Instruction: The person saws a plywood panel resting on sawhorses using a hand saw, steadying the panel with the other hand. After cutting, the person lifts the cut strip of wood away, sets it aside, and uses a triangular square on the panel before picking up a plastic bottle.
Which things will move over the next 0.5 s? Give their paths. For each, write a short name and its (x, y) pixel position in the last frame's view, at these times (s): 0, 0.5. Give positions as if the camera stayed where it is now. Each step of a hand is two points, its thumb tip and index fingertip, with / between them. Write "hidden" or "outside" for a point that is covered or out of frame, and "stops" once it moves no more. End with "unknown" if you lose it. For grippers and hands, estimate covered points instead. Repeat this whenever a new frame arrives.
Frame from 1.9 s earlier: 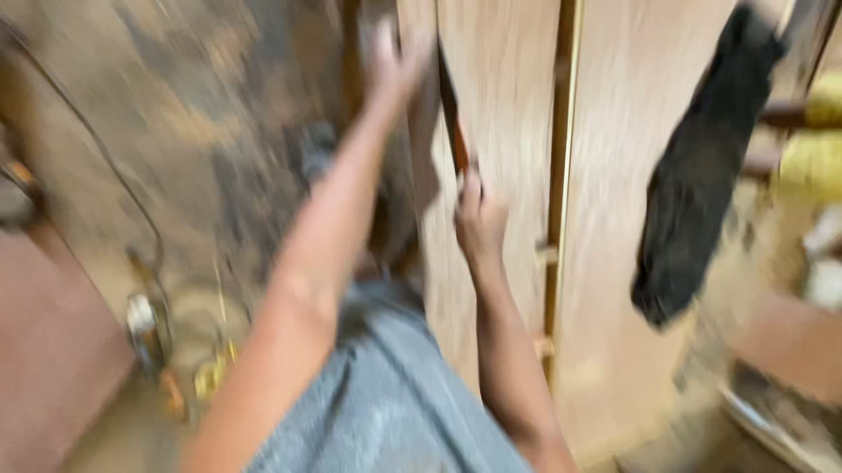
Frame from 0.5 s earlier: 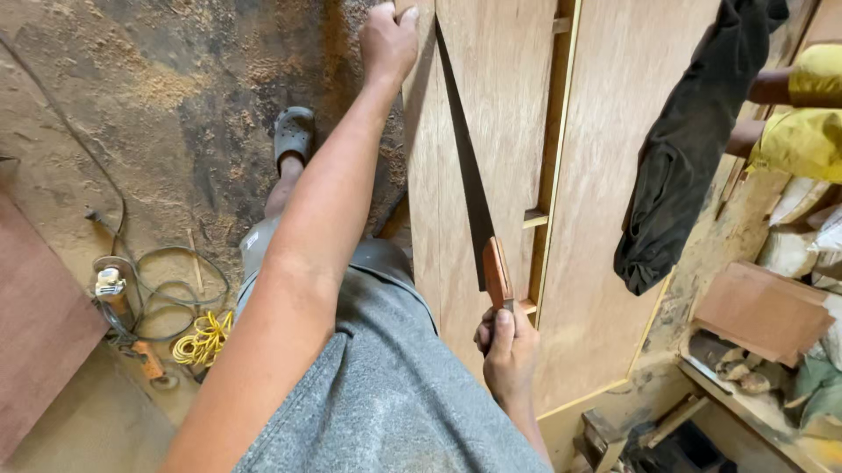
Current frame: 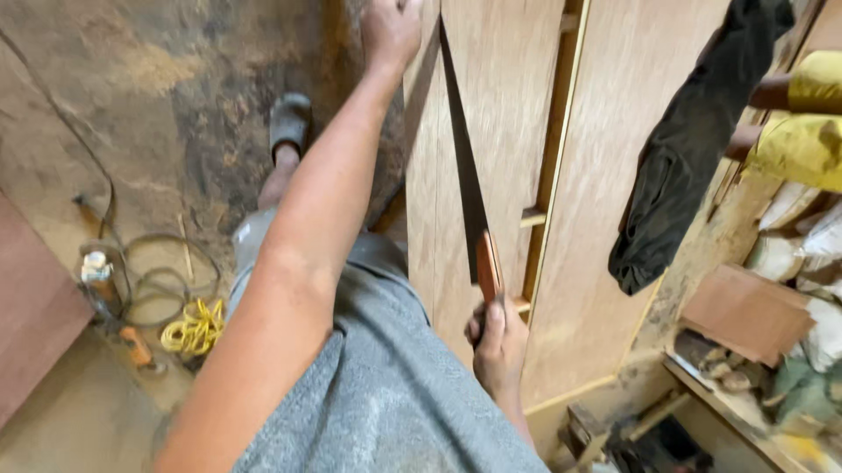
hand saw with wooden handle: (471, 194) (449, 70)
long plywood panel: (484, 138) (486, 94)
right hand: (499, 301)/(479, 310) (467, 145)/(458, 146)

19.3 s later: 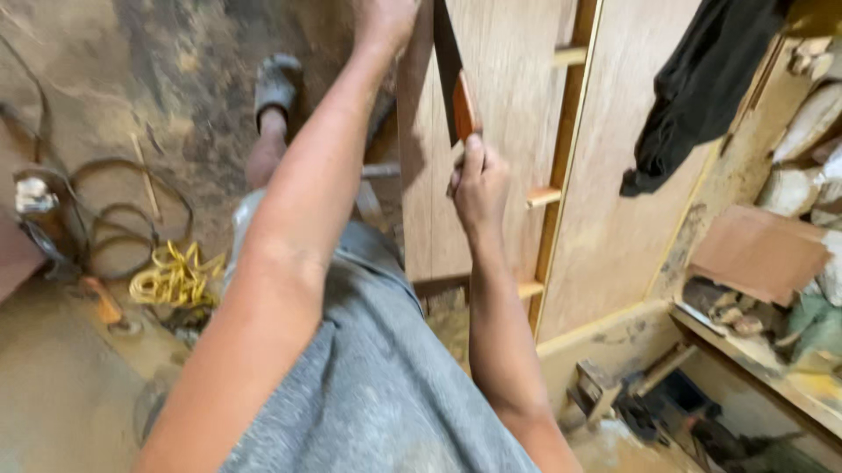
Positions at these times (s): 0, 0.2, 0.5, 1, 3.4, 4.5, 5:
hand saw with wooden handle: (447, 55) (450, 55) (469, 136) (453, 87) (477, 232) (476, 232) (471, 239)
long plywood panel: hidden (486, 99) (487, 102) (486, 110) (484, 127) stops
right hand: (475, 136)/(459, 165) (481, 139)/(463, 168) (484, 235)/(479, 226) (471, 179)/(461, 187) (502, 327)/(487, 342) (502, 323)/(488, 333) (495, 325)/(479, 335)

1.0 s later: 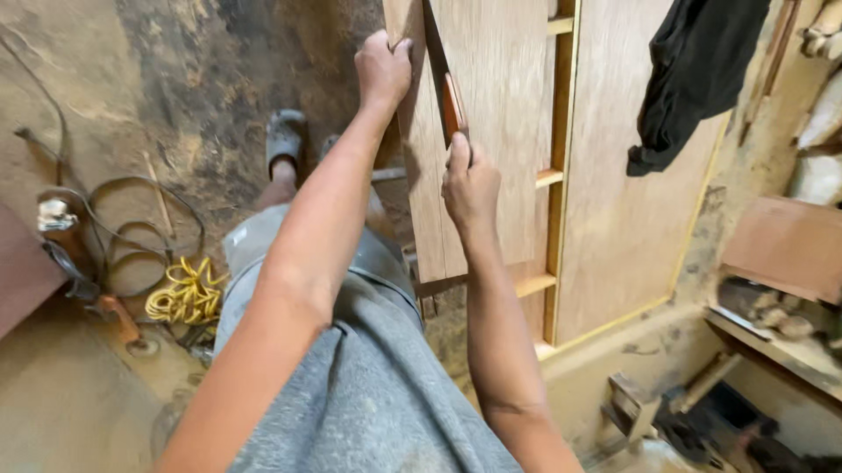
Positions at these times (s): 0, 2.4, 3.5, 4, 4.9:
hand saw with wooden handle: (439, 66) (477, 215) (476, 216) (472, 224) (438, 96)
left hand: (408, 39)/(393, 47) (414, 77)/(403, 82) (415, 68)/(403, 73) (409, 64)/(398, 66) (406, 52)/(391, 50)
right hand: (466, 158)/(457, 169) (510, 312)/(496, 330) (510, 309)/(496, 321) (503, 312)/(488, 325) (469, 166)/(458, 192)

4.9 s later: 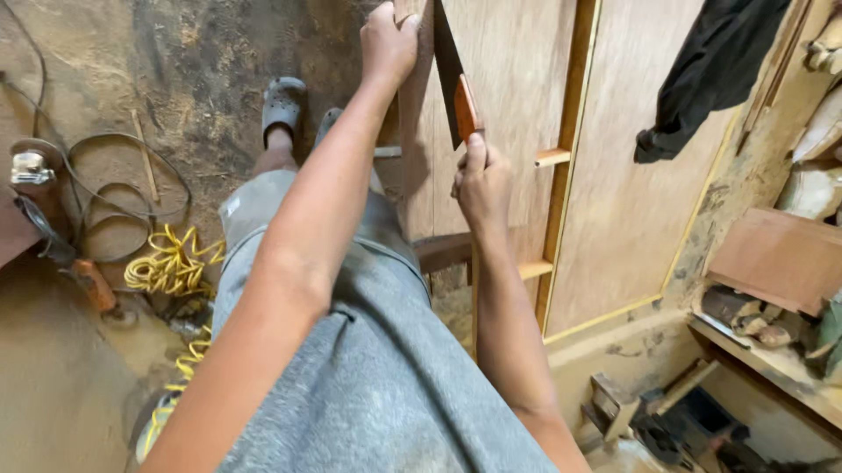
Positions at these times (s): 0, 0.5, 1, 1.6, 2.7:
hand saw with wooden handle: (447, 59) (464, 161) (474, 156) (401, 165) (408, 301)
long plywood panel: (489, 81) (484, 100) (469, 13) outside (436, 43)
left hand: (416, 14)/(400, 12) (413, 48)/(404, 49) unknown
right hand: (475, 136)/(461, 164) (493, 262)/(481, 284) (497, 268)/(477, 285) (368, 268)/(375, 276) (383, 368)/(388, 365)

